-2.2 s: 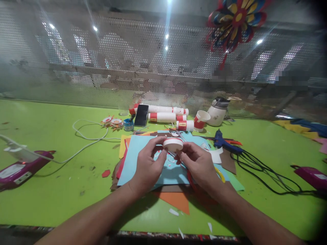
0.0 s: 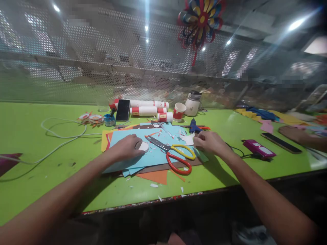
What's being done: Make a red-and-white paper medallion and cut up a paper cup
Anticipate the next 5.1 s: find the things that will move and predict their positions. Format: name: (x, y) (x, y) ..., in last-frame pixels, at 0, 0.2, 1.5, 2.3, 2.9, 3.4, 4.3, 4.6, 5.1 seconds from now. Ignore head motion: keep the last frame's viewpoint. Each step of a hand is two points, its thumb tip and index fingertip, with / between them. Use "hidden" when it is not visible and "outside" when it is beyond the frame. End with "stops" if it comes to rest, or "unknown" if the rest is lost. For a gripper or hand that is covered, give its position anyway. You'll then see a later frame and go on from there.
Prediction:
red-and-white paper cup strip: (188, 140) (187, 138) (165, 131) (146, 138) (144, 141) (142, 140) (148, 146) (150, 136) (134, 128)
right hand: (196, 140)/(197, 143) (193, 138)/(194, 135) (162, 140)/(164, 138) (153, 139)/(152, 143) (151, 143)/(153, 145) (152, 146)/(145, 143) (162, 136)/(153, 138) (171, 122)/(166, 121) (183, 159)/(169, 144)

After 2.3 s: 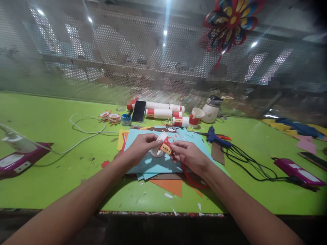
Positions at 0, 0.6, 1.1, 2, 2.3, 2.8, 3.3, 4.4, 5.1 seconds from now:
red-and-white paper cup strip: (165, 144) (163, 147) (160, 145) (166, 153) (168, 142) (152, 131) (151, 129) (156, 133) (158, 134)
scissors with red and yellow handles: (188, 173) (188, 173) (188, 173) (188, 173) (188, 173) (183, 160) (189, 157) (181, 153) (183, 155)
left hand: (166, 142)/(164, 145) (164, 139)/(168, 146) (163, 140)/(168, 140) (162, 150)/(164, 141) (163, 144)/(162, 139) (152, 132)/(152, 133) (151, 132)/(151, 130) (158, 136)/(159, 136) (158, 136)/(160, 137)
right hand: (172, 146)/(169, 149) (169, 149)/(170, 151) (169, 153)/(163, 149) (181, 143)/(172, 144) (191, 128)/(185, 127) (200, 171)/(185, 151) (193, 160)/(187, 151) (177, 157)/(175, 156) (176, 158)/(175, 158)

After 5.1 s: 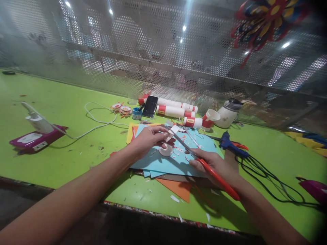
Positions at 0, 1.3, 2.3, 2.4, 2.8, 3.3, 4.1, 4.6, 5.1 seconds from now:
red-and-white paper cup strip: (172, 133) (174, 134) (159, 133) (159, 133) (161, 132) (156, 128) (181, 147) (176, 134) (169, 126)
scissors with red and yellow handles: (199, 159) (200, 164) (201, 152) (200, 152) (199, 156) (199, 156) (199, 156) (199, 155) (210, 149)
left hand: (171, 135)/(172, 136) (170, 138)/(172, 140) (161, 132)/(161, 128) (160, 129)/(161, 128) (161, 133)/(162, 129) (159, 130)/(159, 125) (177, 142)/(176, 142) (171, 131)/(167, 133) (166, 127)/(164, 126)
right hand: (189, 161)/(185, 160) (188, 163)/(188, 166) (198, 154)/(199, 147) (201, 155)/(200, 148) (181, 123)/(182, 124) (166, 113)/(167, 112) (183, 139)/(180, 143) (207, 164)/(199, 149) (211, 155)/(205, 146)

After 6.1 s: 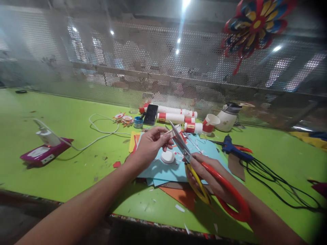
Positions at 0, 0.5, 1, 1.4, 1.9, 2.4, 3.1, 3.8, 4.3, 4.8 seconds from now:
red-and-white paper cup strip: (173, 135) (175, 136) (177, 132) (178, 126) (177, 126) (177, 124) (176, 127) (172, 125) (169, 125) (168, 125)
scissors with red and yellow handles: (195, 165) (193, 162) (194, 161) (191, 163) (190, 164) (190, 164) (193, 166) (192, 165) (190, 168) (189, 169)
left hand: (172, 134)/(169, 134) (173, 136)/(172, 136) (178, 140)/(174, 143) (179, 140)/(174, 145) (178, 140)/(174, 146) (178, 139)/(172, 145) (172, 132)/(169, 144) (172, 134)/(167, 148) (171, 134)/(167, 147) (170, 134)/(169, 146)
right hand: (190, 160)/(192, 173) (191, 158)/(191, 172) (189, 159)/(188, 170) (185, 160)/(181, 165) (182, 164)/(178, 159) (183, 166)/(179, 160) (183, 166)/(182, 161) (186, 166)/(181, 166) (182, 169)/(180, 162) (181, 169)/(179, 164)

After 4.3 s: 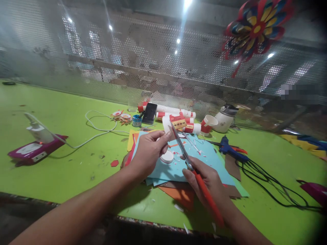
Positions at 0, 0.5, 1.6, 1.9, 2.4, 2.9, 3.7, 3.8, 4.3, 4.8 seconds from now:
red-and-white paper cup strip: (171, 125) (171, 124) (171, 125) (173, 125) (179, 137) (182, 133) (179, 137) (178, 137) (173, 138) (175, 138)
scissors with red and yellow handles: (191, 168) (190, 168) (189, 169) (189, 167) (209, 173) (206, 175) (202, 179) (201, 180) (198, 179) (197, 178)
left hand: (173, 133)/(169, 146) (173, 133)/(171, 146) (173, 133)/(173, 142) (171, 132)/(171, 139) (173, 142)/(171, 148) (178, 147)/(175, 154) (177, 140)/(168, 151) (176, 138)/(168, 151) (171, 132)/(164, 146) (173, 133)/(166, 144)
right hand: (184, 169)/(181, 162) (182, 169)/(179, 164) (180, 169)/(175, 163) (185, 168)/(182, 173) (207, 176)/(203, 185) (204, 174)/(191, 174) (195, 185)/(188, 172) (195, 184)/(186, 173) (199, 179)/(185, 180) (193, 178)/(184, 173)

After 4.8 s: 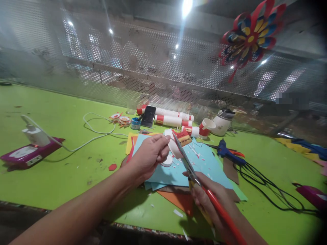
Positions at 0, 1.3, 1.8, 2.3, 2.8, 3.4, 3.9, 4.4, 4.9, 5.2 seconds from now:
red-and-white paper cup strip: (174, 142) (174, 143) (173, 142) (172, 145) (174, 147) (171, 147) (171, 147) (168, 144) (168, 151) (160, 146)
scissors with red and yellow handles: (197, 182) (193, 180) (191, 178) (194, 179) (194, 183) (189, 180) (188, 177) (190, 174) (200, 169) (203, 157)
left hand: (172, 136)/(166, 148) (174, 139)/(169, 151) (172, 140)/(169, 152) (168, 136)/(165, 153) (169, 137)/(167, 157) (167, 135)/(164, 154) (167, 137)/(163, 152) (169, 137)/(162, 144) (172, 143)/(162, 151) (165, 139)/(158, 143)
right hand: (192, 183)/(184, 177) (189, 182)/(180, 175) (186, 179)/(178, 174) (188, 182)/(181, 177) (188, 184)/(179, 181) (189, 178)/(183, 195) (185, 177)/(187, 194) (187, 172)/(184, 187) (201, 158)/(186, 166) (202, 148)/(193, 158)

